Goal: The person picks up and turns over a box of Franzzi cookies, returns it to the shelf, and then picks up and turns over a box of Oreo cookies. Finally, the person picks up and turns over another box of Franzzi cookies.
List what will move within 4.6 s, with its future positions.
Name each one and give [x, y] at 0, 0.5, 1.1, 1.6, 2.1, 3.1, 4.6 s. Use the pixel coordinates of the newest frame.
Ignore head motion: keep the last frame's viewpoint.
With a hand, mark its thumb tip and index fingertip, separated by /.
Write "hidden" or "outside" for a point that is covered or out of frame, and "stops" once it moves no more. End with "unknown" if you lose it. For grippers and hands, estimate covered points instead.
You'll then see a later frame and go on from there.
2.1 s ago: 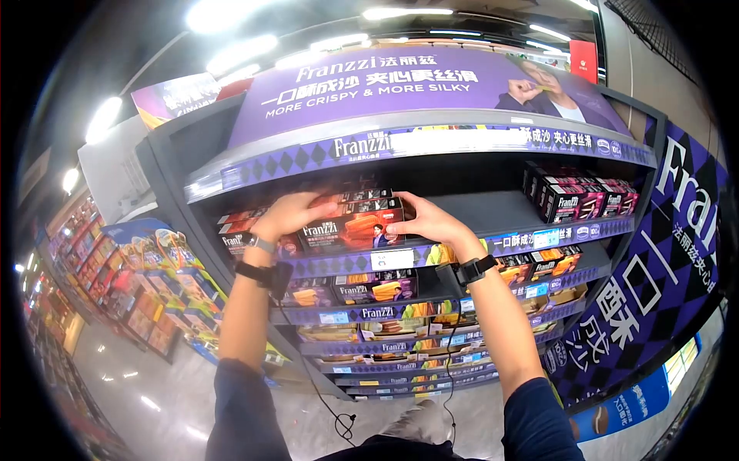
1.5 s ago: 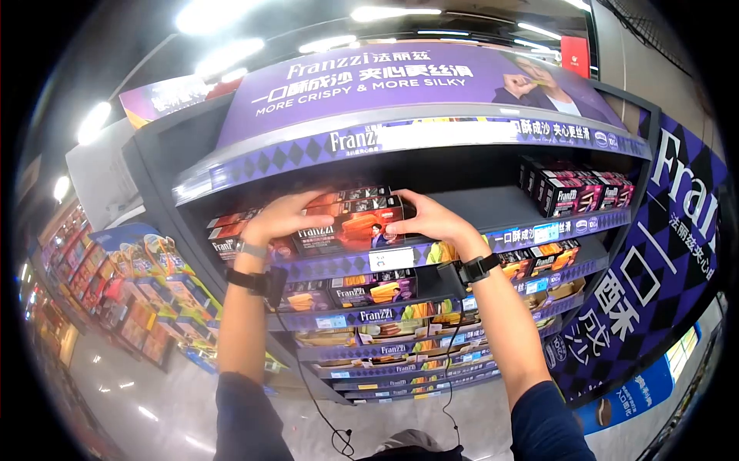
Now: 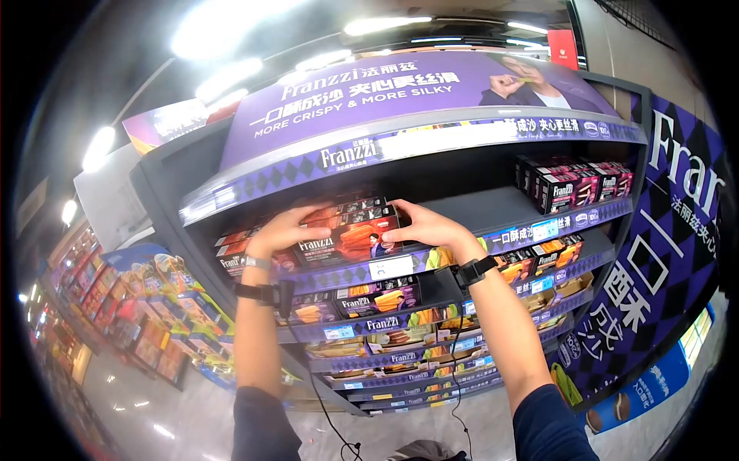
red and black Franzzi dark chocolate cookie box: [349, 237] [348, 237] [346, 238] [345, 239] [347, 238] [412, 257] [383, 285]
left hand: [329, 230]/[328, 202] [329, 228]/[328, 203] [328, 222]/[327, 205] [327, 222]/[327, 205] [327, 222]/[326, 204] [312, 212]/[306, 207] [327, 297]/[327, 255]
right hand: [383, 234]/[383, 205] [382, 236]/[381, 206] [381, 236]/[381, 205] [381, 237]/[383, 204] [381, 237]/[383, 205] [461, 244]/[453, 228] [430, 258]/[431, 243]

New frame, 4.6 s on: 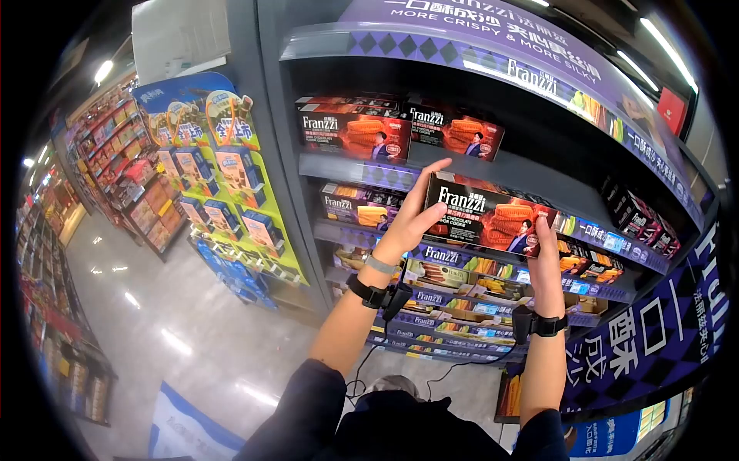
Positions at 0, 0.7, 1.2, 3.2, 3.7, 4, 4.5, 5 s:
red and black Franzzi dark chocolate cookie box: [490, 217] [488, 214] [493, 216] [480, 219] [480, 218] [480, 219] [479, 221] [504, 189]
left hand: [446, 203]/[450, 160] [447, 193]/[452, 158] [457, 198]/[454, 156] [443, 414]/[443, 392] [421, 421]/[433, 396] [427, 415]/[437, 387] [382, 401]/[388, 362] [447, 189]/[442, 162]
right hand: [539, 213]/[533, 200] [541, 207]/[528, 198] [546, 208]/[529, 197] [536, 212]/[523, 195] [536, 211]/[523, 194] [538, 210]/[525, 196] [534, 212]/[523, 201] [567, 189]/[549, 169]

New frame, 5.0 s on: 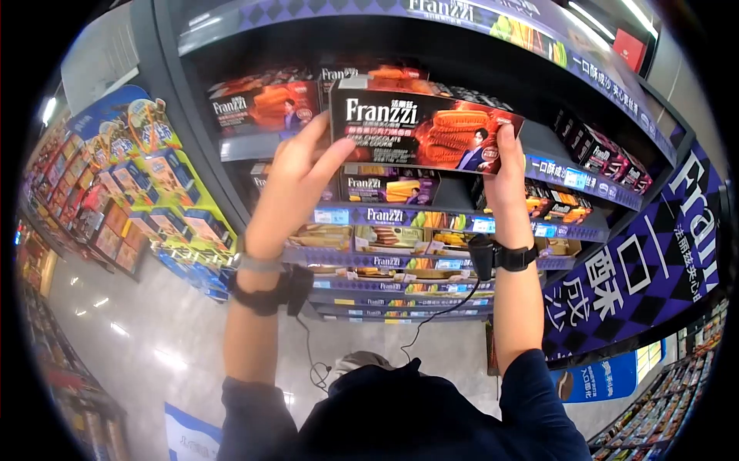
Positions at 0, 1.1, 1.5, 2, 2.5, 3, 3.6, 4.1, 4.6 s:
red and black Franzzi dark chocolate cookie box: [425, 130] [380, 103] stops
left hand: [352, 141]/[347, 115] [326, 97]/[318, 69] [326, 97]/[322, 65] [327, 96]/[336, 70] [329, 95]/[337, 69] [330, 95]/[335, 70] [327, 96]/[330, 68] stops
right hand: [504, 120]/[482, 104] [426, 105]/[442, 81] [416, 117]/[447, 77] [552, 123]/[518, 103] [575, 158]/[514, 106] [567, 166]/[513, 121] [567, 166]/[521, 137] [477, 165]/[484, 141] [471, 159]/[485, 134]

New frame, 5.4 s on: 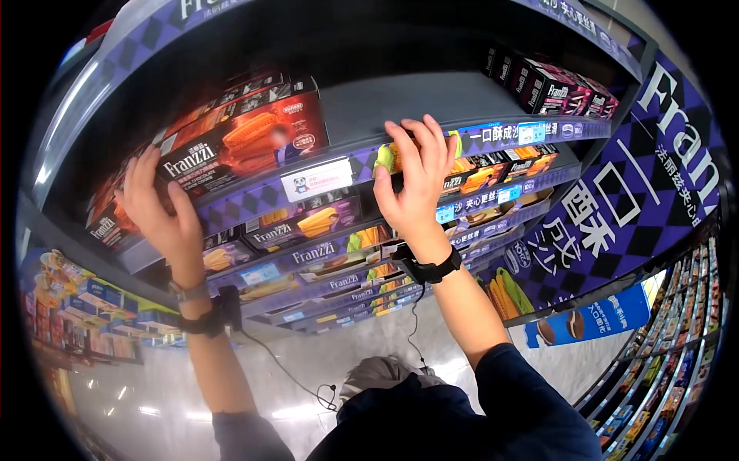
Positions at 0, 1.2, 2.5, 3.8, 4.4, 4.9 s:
right hand: [377, 165]/[387, 124] [413, 175]/[430, 120] [426, 174]/[443, 119] [459, 249]/[476, 217] [438, 278]/[438, 256] [407, 285]/[403, 263]

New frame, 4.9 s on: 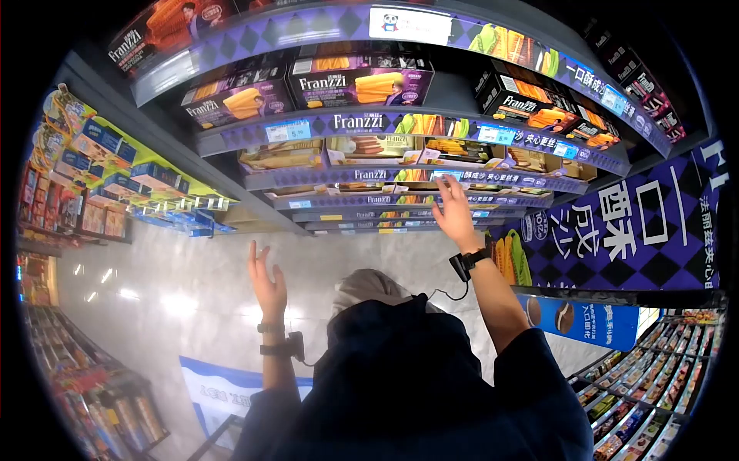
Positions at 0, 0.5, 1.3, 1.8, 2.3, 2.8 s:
left hand: [273, 264]/[268, 244] [273, 269]/[267, 249] [283, 261]/[279, 240] [285, 255]/[280, 234] [286, 254]/[280, 235] [257, 290]/[250, 276]

